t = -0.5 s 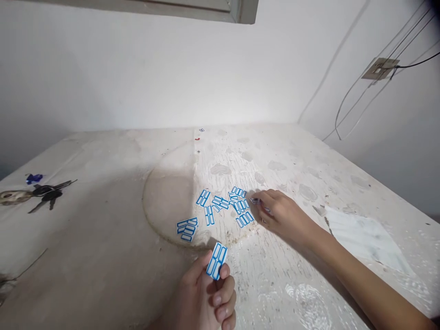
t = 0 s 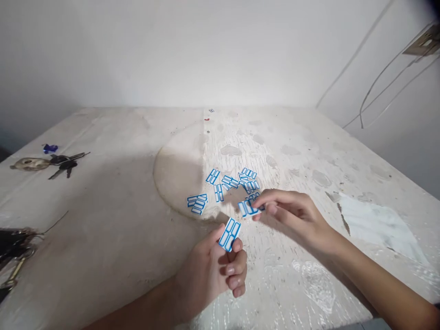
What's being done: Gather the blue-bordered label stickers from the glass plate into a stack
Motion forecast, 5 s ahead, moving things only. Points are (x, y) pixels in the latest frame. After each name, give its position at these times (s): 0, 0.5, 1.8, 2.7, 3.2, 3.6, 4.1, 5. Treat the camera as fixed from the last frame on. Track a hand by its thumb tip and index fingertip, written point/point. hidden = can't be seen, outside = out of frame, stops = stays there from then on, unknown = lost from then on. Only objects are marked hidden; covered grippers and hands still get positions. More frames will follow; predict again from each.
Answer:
stack of blue-bordered label stickers: (230, 235) (236, 239) (240, 248) (243, 230) (244, 232) (246, 245) (249, 244) (245, 251)
blue-bordered label sticker: (250, 207) (242, 245) (241, 247) (243, 231) (244, 232) (246, 247) (249, 244) (245, 251)
left hand: (227, 225)/(238, 252) (236, 231)/(249, 265) (232, 227)/(248, 269) (231, 227)/(256, 259) (230, 231)/(251, 263) (231, 229)/(261, 266) (245, 240)/(264, 262) (246, 244)/(260, 255)
right hand: (266, 204)/(256, 207) (251, 234)/(243, 231) (247, 241)/(234, 231) (250, 226)/(242, 222) (249, 227)/(236, 223) (250, 235)/(239, 243) (255, 236)/(238, 226) (264, 189)/(250, 180)

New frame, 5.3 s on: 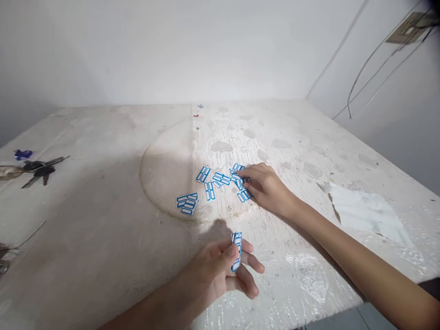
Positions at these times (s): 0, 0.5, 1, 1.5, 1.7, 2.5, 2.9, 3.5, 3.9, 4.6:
blue-bordered label sticker: (242, 182) (251, 181) (235, 234) (234, 246) (233, 245) (234, 244) hidden hidden hidden hidden
blue-bordered label sticker: (268, 191) (268, 191) (268, 191) (268, 191) (268, 191) (270, 190) (241, 238) (238, 247) (235, 248) (234, 251)
left hand: (236, 243)/(251, 253) (228, 234)/(246, 247) (226, 233)/(247, 242) (230, 236)/(252, 247) (231, 238)/(250, 252) (231, 234)/(249, 245) (232, 236)/(253, 249) (236, 240)/(252, 259) (233, 235)/(249, 251) (230, 236)/(248, 250)
right hand: (246, 183)/(234, 175) (249, 180)/(248, 181) (242, 221)/(239, 218) (237, 234)/(233, 239) (235, 239)/(229, 233) (269, 189)/(270, 190) (249, 235)/(243, 234) (240, 246)/(241, 235) (245, 182)/(242, 173) (240, 179)/(241, 175)

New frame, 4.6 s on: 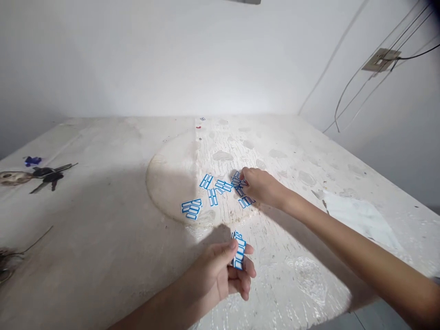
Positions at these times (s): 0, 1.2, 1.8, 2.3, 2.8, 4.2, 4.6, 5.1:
stack of blue-bordered label stickers: (238, 251) (230, 239) (231, 239) (230, 237) (231, 238) (228, 235) stops
blue-bordered label sticker: (238, 182) (237, 224) (233, 233) (231, 232) (232, 234) (228, 232) (227, 232) hidden
blue-bordered label sticker: (236, 174) (236, 174) (236, 174) (236, 174) (240, 178) (253, 197) (251, 201) (230, 232)
left hand: (235, 238)/(251, 252) (224, 225)/(245, 236) (227, 229)/(245, 239) (225, 228)/(243, 239) (227, 229)/(244, 242) (224, 224)/(242, 237) stops
right hand: (242, 186)/(242, 182) (238, 213)/(236, 219) (235, 220)/(229, 227) (250, 180)/(244, 179) (246, 181)/(246, 179) (246, 198)/(239, 189) (242, 198)/(238, 192) (235, 221)/(229, 221)

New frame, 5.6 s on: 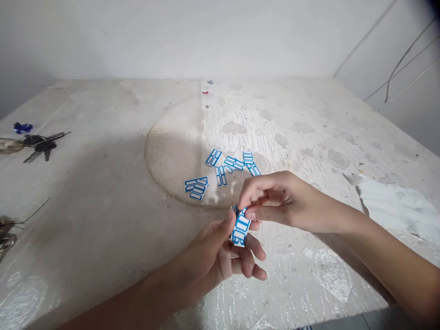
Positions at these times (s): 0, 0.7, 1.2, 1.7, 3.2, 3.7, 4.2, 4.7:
stack of blue-bordered label stickers: (239, 228) (245, 222) (247, 228) (247, 222) (234, 211) (245, 214) (242, 214) (237, 204)
blue-bordered label sticker: (241, 228) (247, 223) (248, 227) (247, 223) (234, 209) (245, 214) (244, 214) (238, 203)
left hand: (233, 210)/(259, 229) (246, 236)/(273, 234) (260, 249)/(276, 261) (240, 219)/(267, 247) (234, 207)/(251, 227) (253, 233)/(266, 240) (250, 229)/(258, 244) (240, 221)/(231, 202)
right hand: (247, 215)/(245, 216) (249, 213)/(249, 217) (251, 220)/(239, 218) (248, 219)/(236, 216) (233, 232)/(217, 193) (246, 211)/(232, 203) (258, 217)/(231, 213) (242, 206)/(230, 196)

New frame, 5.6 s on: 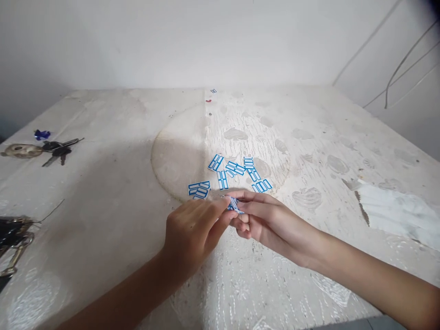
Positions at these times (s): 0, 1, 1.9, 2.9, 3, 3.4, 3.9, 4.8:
stack of blue-bordered label stickers: (234, 205) (237, 202) (239, 209) (235, 201) (235, 204) (237, 204) (238, 217) (230, 223)
blue-bordered label sticker: (234, 205) (237, 202) (239, 209) (235, 201) (235, 204) (237, 204) (238, 217) (231, 223)
left hand: (230, 214)/(230, 205) (230, 215)/(231, 195) (229, 208)/(227, 208) (224, 198)/(227, 196) (223, 198)/(229, 197) (225, 200)/(230, 199) (241, 219)/(255, 229) (229, 206)/(248, 227)
right hand: (236, 206)/(224, 196) (238, 199)/(228, 195) (237, 204)/(231, 206) (235, 203)/(229, 194) (235, 205)/(226, 197) (236, 206)/(226, 193) (239, 212)/(233, 217) (254, 177)/(253, 170)

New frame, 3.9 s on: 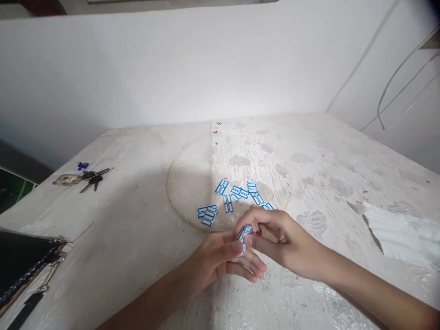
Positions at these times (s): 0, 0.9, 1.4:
stack of blue-bordered label stickers: (243, 239) (236, 244) (237, 242)
left hand: (245, 241)/(260, 252) (235, 228)/(253, 249) (237, 228)/(253, 246)
right hand: (243, 234)/(238, 238) (259, 200)/(258, 194) (258, 199)/(255, 185)

